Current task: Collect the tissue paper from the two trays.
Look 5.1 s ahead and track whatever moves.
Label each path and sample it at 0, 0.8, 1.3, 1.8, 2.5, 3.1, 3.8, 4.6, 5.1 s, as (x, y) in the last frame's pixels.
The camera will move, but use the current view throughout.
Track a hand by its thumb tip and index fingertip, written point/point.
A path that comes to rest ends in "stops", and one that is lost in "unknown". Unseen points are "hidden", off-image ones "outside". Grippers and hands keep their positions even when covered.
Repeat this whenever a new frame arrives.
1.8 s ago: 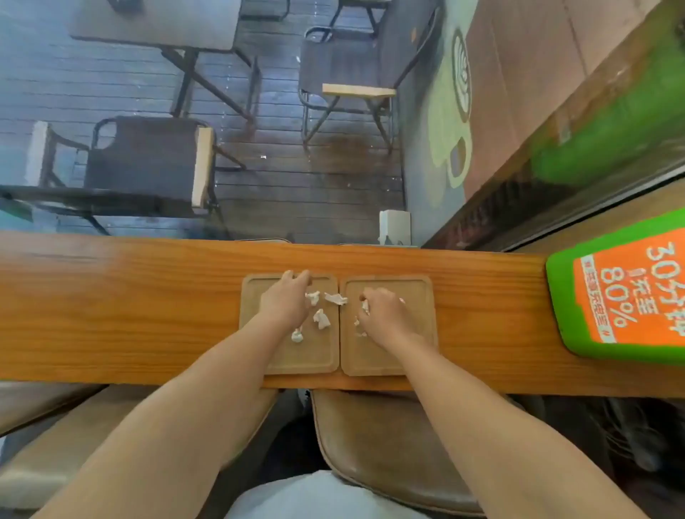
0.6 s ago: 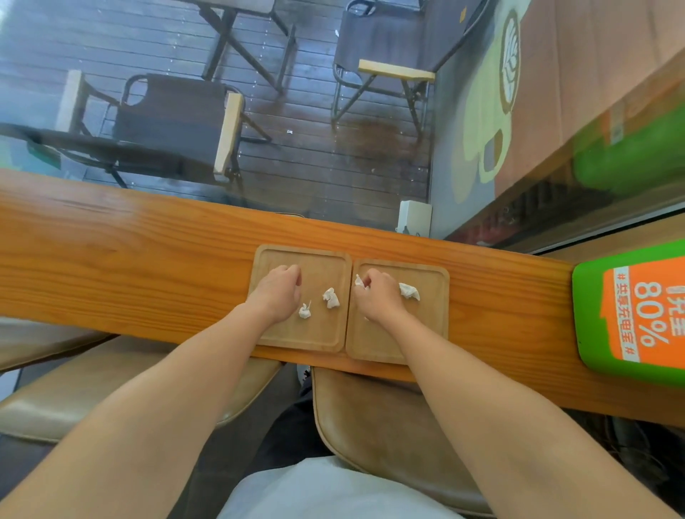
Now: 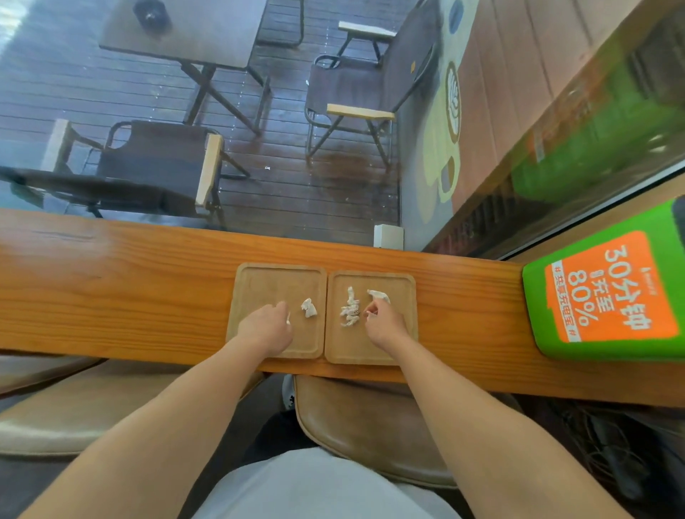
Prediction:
twisted white tissue strip: (351, 295) (351, 295) (351, 295) (351, 295) (352, 299) (372, 315) hidden hidden hidden
crumpled white tissue wad: (308, 308) (308, 308) (308, 308) (308, 308) (313, 304) (297, 339) hidden hidden hidden
left hand: (288, 318)/(284, 317) (287, 324)/(283, 315) (285, 331)/(282, 336) (282, 328)/(282, 336) (314, 304)/(305, 301) (297, 323)/(287, 336) (326, 324)/(321, 319) (336, 308)/(333, 308) (330, 317)/(324, 323)
right hand: (373, 317)/(363, 316) (377, 307)/(375, 308) (378, 322)/(380, 331) (370, 322)/(370, 329) (352, 295)/(350, 295) (379, 320)/(379, 322) (366, 329)/(368, 335) (348, 323)/(348, 317) (378, 328)/(372, 328)

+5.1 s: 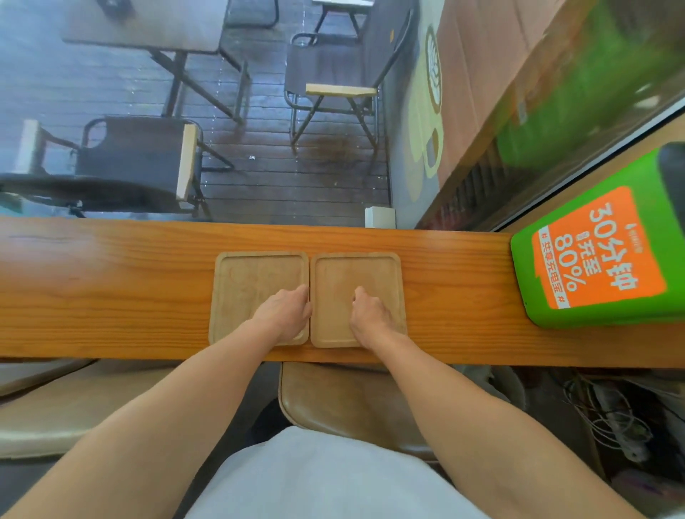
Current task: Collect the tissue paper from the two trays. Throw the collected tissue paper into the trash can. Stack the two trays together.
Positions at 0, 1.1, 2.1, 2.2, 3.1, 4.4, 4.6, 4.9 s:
left hand: (311, 300)/(306, 307) (471, 452)/(444, 446) (581, 485)/(564, 471) (556, 454)/(542, 447) (475, 391)/(479, 385) outside/(537, 515) (466, 478)/(456, 459) (344, 375)/(340, 359)
right hand: (361, 308)/(354, 308) (504, 479)/(505, 480) outside (571, 498)/(566, 504) (481, 396)/(485, 390) outside outside (466, 415)/(473, 421)

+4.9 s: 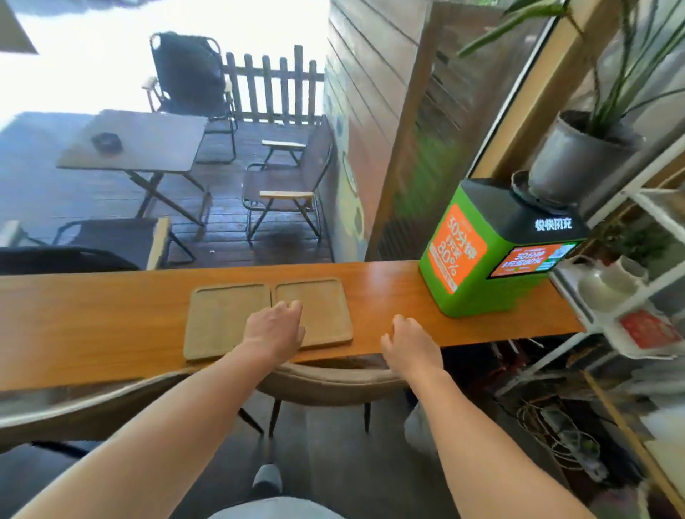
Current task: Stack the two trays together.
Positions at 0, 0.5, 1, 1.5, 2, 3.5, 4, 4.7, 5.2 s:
square wooden tray: (314, 312) (314, 312) (314, 312) (329, 311) (332, 312) (234, 314) (232, 315) (231, 318) (228, 328)
left hand: (301, 321)/(298, 314) (261, 310)/(254, 309) (302, 329)/(295, 323) (304, 320)/(296, 313) (297, 309)/(295, 324) (193, 316)/(189, 331) (188, 320)/(185, 332) (188, 314)/(188, 325) (202, 300)/(184, 326)
right hand: (387, 329)/(393, 334) (340, 300)/(345, 301) (344, 317)/(356, 313) (364, 313)/(369, 318) (364, 307)/(371, 328) (269, 310)/(271, 321) (268, 318)/(269, 321) (258, 310)/(268, 323) (248, 317)/(266, 332)

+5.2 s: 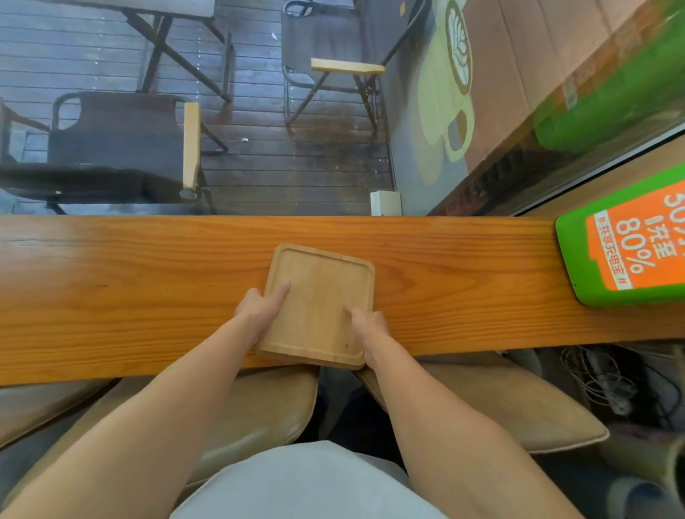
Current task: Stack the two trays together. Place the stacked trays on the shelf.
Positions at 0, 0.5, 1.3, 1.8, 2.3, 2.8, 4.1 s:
square wooden tray: (317, 305) (417, 292) outside outside outside outside outside
square wooden tray: hidden (411, 298) outside outside outside outside outside
left hand: (289, 278)/(263, 298) (403, 255)/(373, 258) outside outside outside outside outside
right hand: (348, 303)/(365, 315) (458, 302)/(459, 313) outside outside outside outside outside

